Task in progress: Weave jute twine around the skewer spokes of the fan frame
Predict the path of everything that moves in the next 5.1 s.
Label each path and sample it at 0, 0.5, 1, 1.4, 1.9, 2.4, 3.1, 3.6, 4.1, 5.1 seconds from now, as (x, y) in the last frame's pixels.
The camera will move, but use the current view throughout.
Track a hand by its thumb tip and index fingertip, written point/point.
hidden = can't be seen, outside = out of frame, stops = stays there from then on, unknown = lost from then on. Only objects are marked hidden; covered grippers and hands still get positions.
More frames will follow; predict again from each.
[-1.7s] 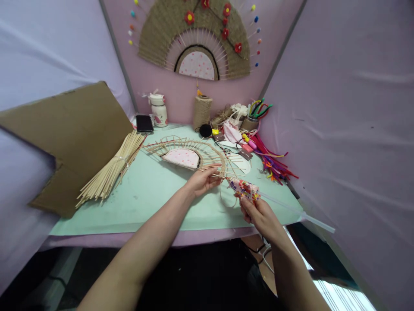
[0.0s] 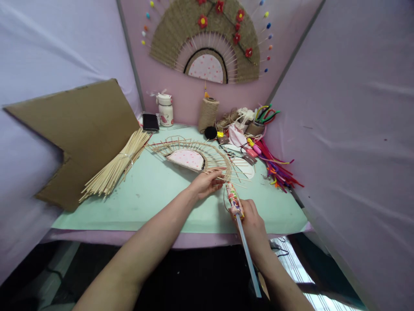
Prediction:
floral-patterned hot glue gun: (234, 200) (234, 200) (234, 200) (234, 199) (250, 199) (269, 190) (273, 193) stops
strand of jute twine: (225, 200) (225, 200) (225, 200) (225, 200) (225, 200) (225, 200) (244, 184) (247, 187) (238, 186) (230, 187)
right hand: (236, 208)/(233, 203) (236, 208)/(233, 205) (236, 207)/(233, 205) (236, 208)/(233, 206) (253, 208)/(251, 202) (273, 195)/(274, 182) (244, 188)/(241, 187) (248, 187)/(245, 191) (234, 185)/(234, 187) (223, 185)/(226, 190)

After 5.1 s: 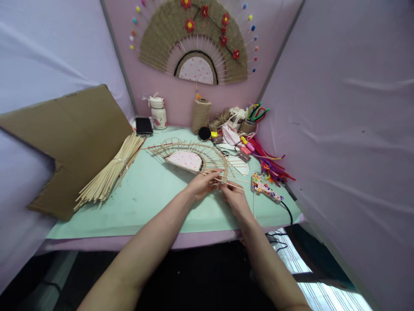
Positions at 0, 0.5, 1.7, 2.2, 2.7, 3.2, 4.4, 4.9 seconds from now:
strand of jute twine: (223, 185) (227, 197) (221, 189) (216, 194) (218, 186) (220, 183) (228, 184) (231, 183)
right hand: (218, 184)/(221, 189) (234, 194)/(238, 192) (226, 193)/(224, 181) (221, 203)/(216, 195) (218, 186)/(220, 184) (222, 182)/(221, 176) (230, 180)/(234, 184) (232, 180)/(236, 184)

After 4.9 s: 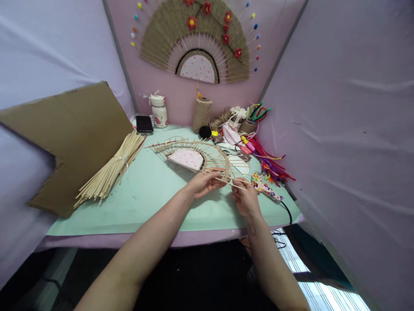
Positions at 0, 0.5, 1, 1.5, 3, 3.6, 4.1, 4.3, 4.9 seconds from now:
skewer fan frame with pink half-circle base: (193, 155) (191, 155) (196, 152) (201, 150) (212, 151) (205, 149) (211, 150) (212, 152) (209, 151)
strand of jute twine: (232, 182) (238, 181) (243, 184) (249, 182) (245, 177) (255, 176) (246, 173) stops
left hand: (220, 174)/(225, 170) (207, 161)/(216, 163) (212, 167)/(215, 160) (215, 169)/(219, 159) (218, 179)/(227, 162) (215, 174)/(220, 157) (218, 178)/(224, 159) (219, 182)/(229, 163) (216, 185)/(227, 163)
right hand: (232, 179)/(237, 183) (241, 180)/(244, 180) (249, 182)/(254, 182) (256, 182)/(262, 180) (241, 175)/(245, 175) (265, 177)/(271, 174) (247, 171)/(247, 173) (244, 167)/(242, 170) (250, 173)/(250, 176)

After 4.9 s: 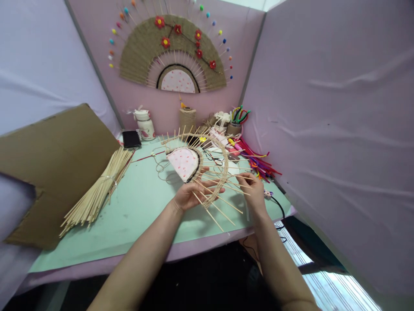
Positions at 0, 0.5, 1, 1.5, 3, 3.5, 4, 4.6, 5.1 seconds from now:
skewer fan frame with pink half-circle base: (194, 160) (195, 160) (200, 162) (201, 165) (191, 170) (190, 170) (194, 172) (196, 175) (192, 180)
strand of jute twine: (235, 176) (249, 173) (234, 172) (231, 165) (232, 169) (235, 171) (239, 178) (232, 171) (243, 166)
left hand: (204, 192)/(214, 168) (204, 192)/(214, 169) (208, 195)/(218, 172) (208, 191)/(217, 170) (178, 178)/(179, 171) (176, 177)/(177, 169) (177, 180)/(180, 170) (180, 182)/(184, 171) (177, 182)/(183, 176)
right hand: (237, 174)/(238, 178) (258, 172)/(258, 171) (232, 167)/(232, 170) (233, 156)/(230, 155) (236, 166)/(241, 165) (240, 170)/(248, 167) (242, 175)/(247, 172) (229, 169)/(234, 170) (247, 165)/(249, 168)

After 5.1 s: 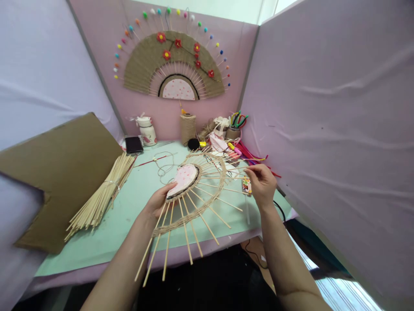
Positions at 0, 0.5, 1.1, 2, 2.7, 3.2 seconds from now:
strand of jute twine: (242, 169) (245, 169) (232, 173) (247, 166) (235, 170) (245, 166)
right hand: (246, 169)/(247, 171) (250, 167)/(252, 172) (231, 170)/(231, 174) (252, 165)/(252, 167) (234, 171)/(236, 173) (248, 167)/(247, 167)

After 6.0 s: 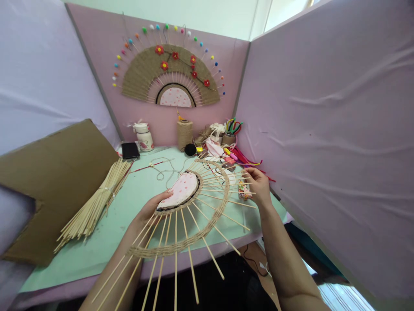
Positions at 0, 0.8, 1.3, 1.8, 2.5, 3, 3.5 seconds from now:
skewer fan frame with pink half-circle base: (190, 198) (189, 201) (191, 195) (170, 184) (171, 183) hidden hidden
strand of jute twine: (241, 171) (242, 169) (221, 162) (199, 161) (205, 164) hidden hidden
left hand: (175, 195)/(184, 190) (175, 198)/(186, 193) (177, 196)/(186, 192) (178, 204)/(190, 193) (177, 199)/(189, 197) unknown
right hand: (243, 171)/(243, 172) (246, 172)/(245, 172) (218, 165)/(220, 168) (199, 161)/(199, 164) (217, 168)/(218, 153) (189, 158)/(181, 146) (188, 166)/(180, 150)

